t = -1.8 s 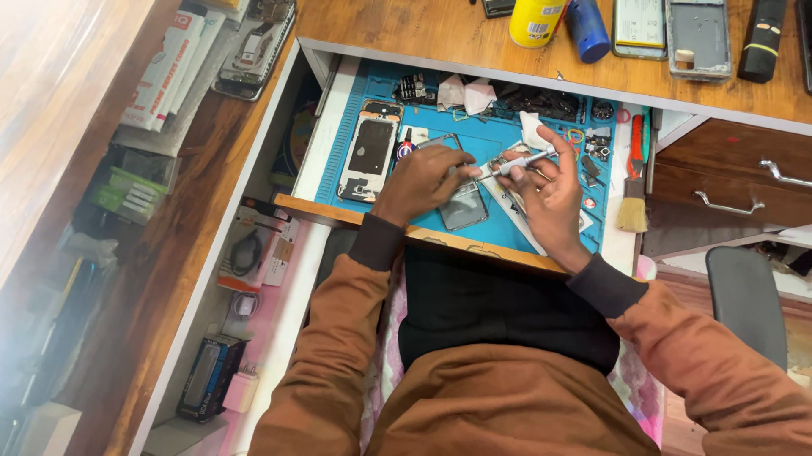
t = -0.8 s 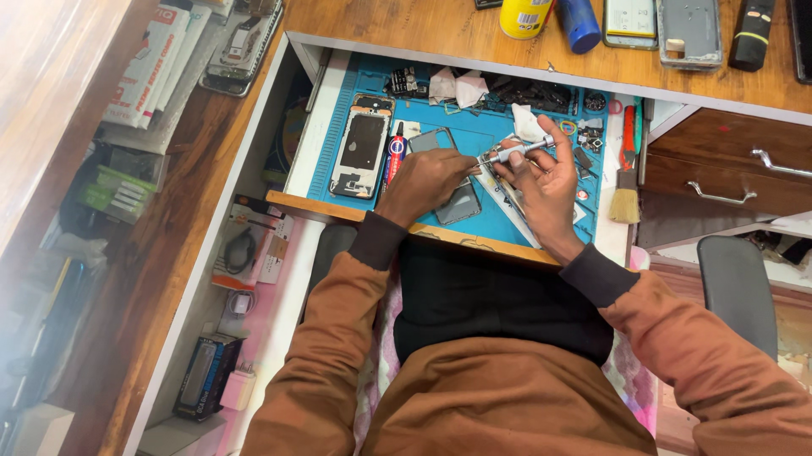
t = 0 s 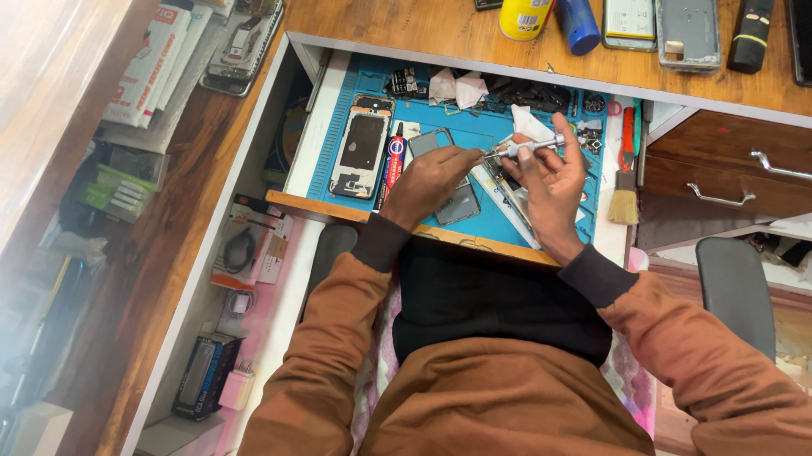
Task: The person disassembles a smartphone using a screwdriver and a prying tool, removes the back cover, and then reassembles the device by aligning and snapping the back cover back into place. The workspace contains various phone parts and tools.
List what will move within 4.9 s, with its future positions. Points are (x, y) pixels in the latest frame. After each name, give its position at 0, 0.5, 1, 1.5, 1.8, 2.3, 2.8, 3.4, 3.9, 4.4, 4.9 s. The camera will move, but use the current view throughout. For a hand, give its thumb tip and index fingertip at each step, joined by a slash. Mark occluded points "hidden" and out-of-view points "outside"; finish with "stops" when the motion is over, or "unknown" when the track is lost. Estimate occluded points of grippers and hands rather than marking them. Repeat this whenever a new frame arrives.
silver precision screwdriver: (523, 148) (528, 151) (525, 150) (550, 144) (606, 167) (598, 171) (593, 181) (566, 144) stops
opened smartphone with yellow-edged battery: (510, 187) (510, 187) (510, 187) (510, 187) (510, 187) (559, 194) (538, 185) (526, 187) stops
left hand: (475, 167)/(480, 153) (474, 171)/(478, 157) (477, 172)/(480, 156) (470, 164)/(477, 152) (482, 179)/(492, 169) (495, 206)/(509, 197) (488, 198)/(504, 177) (506, 203)/(518, 191) stops
right hand: (524, 152)/(555, 114) (522, 160)/(563, 115) (520, 158)/(561, 114) (544, 153)/(582, 111) (598, 166)/(624, 142) (587, 176)/(623, 142) (588, 181)/(615, 158) (563, 147)/(591, 118) stops

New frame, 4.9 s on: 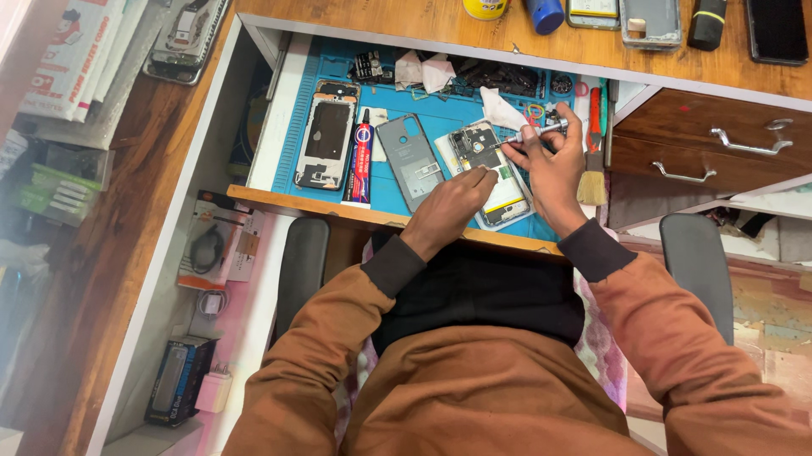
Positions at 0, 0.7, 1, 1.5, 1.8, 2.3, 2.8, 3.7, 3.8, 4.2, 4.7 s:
silver precision screwdriver: (533, 132) (533, 132) (533, 132) (534, 133) (535, 131) (520, 127) (508, 123) (503, 118) (508, 117) (523, 109) (534, 116)
left hand: (475, 193)/(489, 176) (473, 192)/(487, 178) (472, 193)/(488, 176) (473, 192)/(487, 177) (473, 192)/(488, 175) (472, 192)/(489, 175) (475, 191)/(489, 174) (450, 180)/(468, 165) stops
right hand: (527, 131)/(557, 105) (527, 136)/(561, 103) (530, 136)/(562, 103) (530, 136)/(563, 105) (529, 134)/(566, 98) (520, 135)/(535, 85) (515, 129)/(505, 85) (499, 127)/(492, 87) (494, 132)/(496, 86) (515, 115)/(545, 64) (520, 121)/(562, 85)

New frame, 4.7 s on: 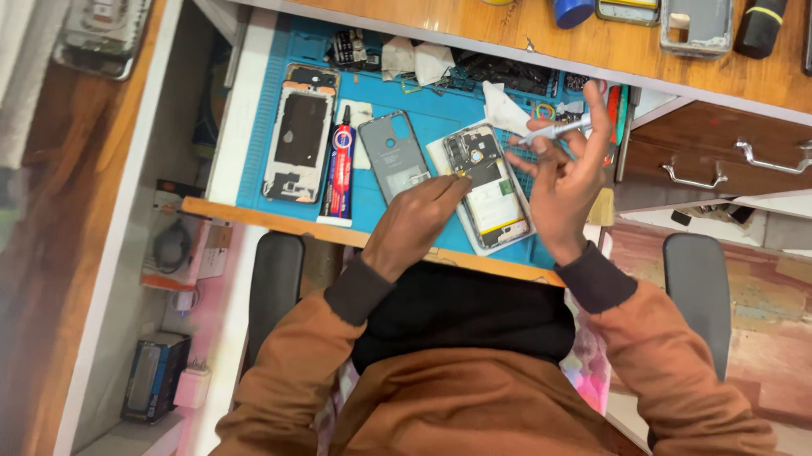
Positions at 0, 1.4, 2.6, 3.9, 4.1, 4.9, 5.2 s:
silver precision screwdriver: (553, 132) (550, 162) stops
opened smartphone with yellow-edged battery: (487, 187) (491, 193) (573, 175) (511, 192) (547, 199) (472, 207) (468, 206)
left hand: (444, 202)/(466, 183) (409, 168)/(403, 165) (461, 207)/(472, 184) (429, 182)/(462, 164) (481, 207)/(477, 169) (487, 217)/(486, 183) (487, 217)/(479, 181)
right hand: (536, 137)/(591, 95) (527, 168)/(533, 123) (613, 142)/(542, 131) (583, 194)/(555, 191) (627, 171)/(598, 172) (504, 257)/(491, 250) (501, 264)/(490, 258)

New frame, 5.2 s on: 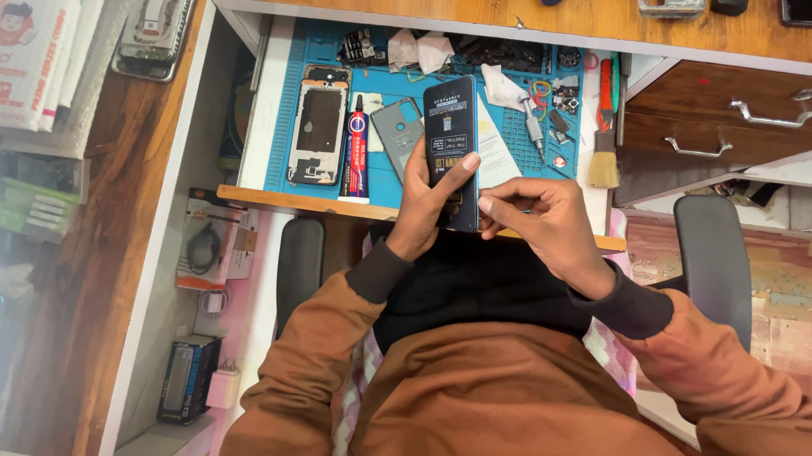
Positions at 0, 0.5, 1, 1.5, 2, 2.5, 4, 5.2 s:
opened smartphone with yellow-edged battery: (453, 155) (452, 156) (443, 153) (451, 157) (475, 169) (494, 111) (491, 143) (493, 150)
left hand: (471, 159)/(463, 133) (480, 167)/(457, 130) (471, 162)/(446, 127) (481, 170)/(454, 133) (497, 179)/(477, 137) (515, 125)/(498, 80) (493, 179)/(476, 126) (484, 182)/(474, 127)
right hand: (487, 204)/(478, 203) (484, 202)/(481, 200) (481, 208)/(476, 193) (484, 205)/(478, 186) (507, 168)/(505, 156) (546, 63)/(523, 66) (533, 129)/(526, 110) (526, 133)/(517, 126)

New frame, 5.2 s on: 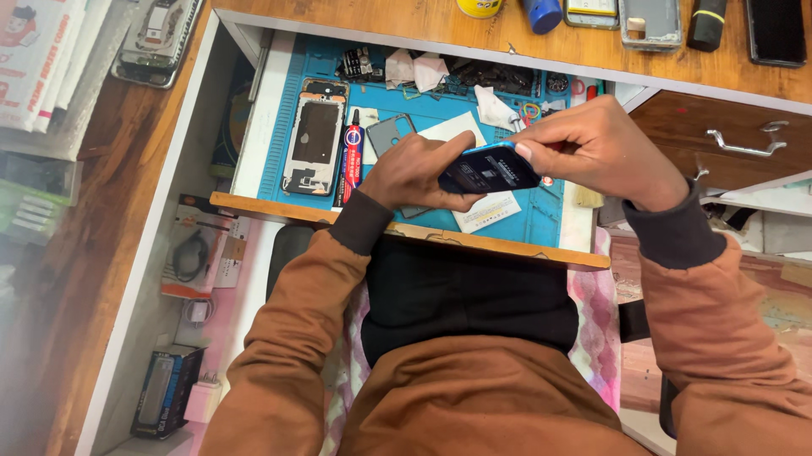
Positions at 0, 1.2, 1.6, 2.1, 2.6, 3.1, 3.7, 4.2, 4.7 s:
opened smartphone with yellow-edged battery: (490, 170) (484, 174) (484, 174) (484, 173) (492, 187) (483, 170) (490, 170) (483, 121) (413, 112)
left hand: (481, 200)/(472, 146) (473, 215)/(474, 150) (473, 216)/(477, 144) (468, 215)/(476, 142) (474, 219)/(483, 156) (470, 212)/(475, 139) (475, 209)/(478, 137) (480, 163)/(435, 67) (423, 110)/(381, 74)
right hand: (522, 155)/(514, 148) (528, 142)/(513, 140) (525, 144)/(512, 144) (523, 146)/(508, 139) (511, 142)/(503, 149) (521, 149)/(512, 149) (524, 138)/(513, 133) (558, 91)/(531, 82) (474, 153)/(459, 133)

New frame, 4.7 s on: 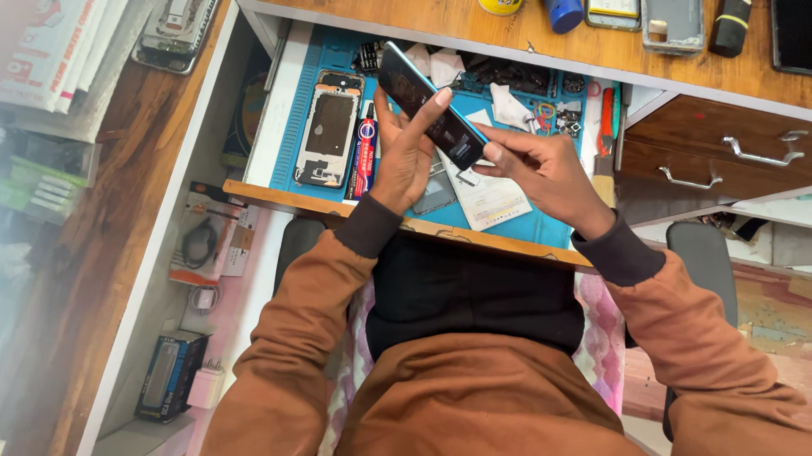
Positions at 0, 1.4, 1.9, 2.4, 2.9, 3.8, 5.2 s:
opened smartphone with yellow-edged battery: (431, 106) (479, 147) (487, 151) (470, 139) (450, 156) (411, 155) (471, 204)
blue-edged phone midframe: hidden hidden (515, 129) (492, 140) (519, 137) (485, 140) (485, 140)
left hand: (442, 105)/(400, 68) (511, 176)/(473, 74) (519, 191)/(488, 94) (486, 162)/(439, 68) (433, 151)/(454, 85) (398, 146)/(416, 80) (490, 190)/(480, 130)
right hand: (491, 151)/(477, 129) (510, 148)/(511, 126) (534, 140)/(537, 127) (503, 142)/(509, 100) (547, 127)/(534, 105) (520, 126)/(519, 122) (522, 155)/(550, 106)

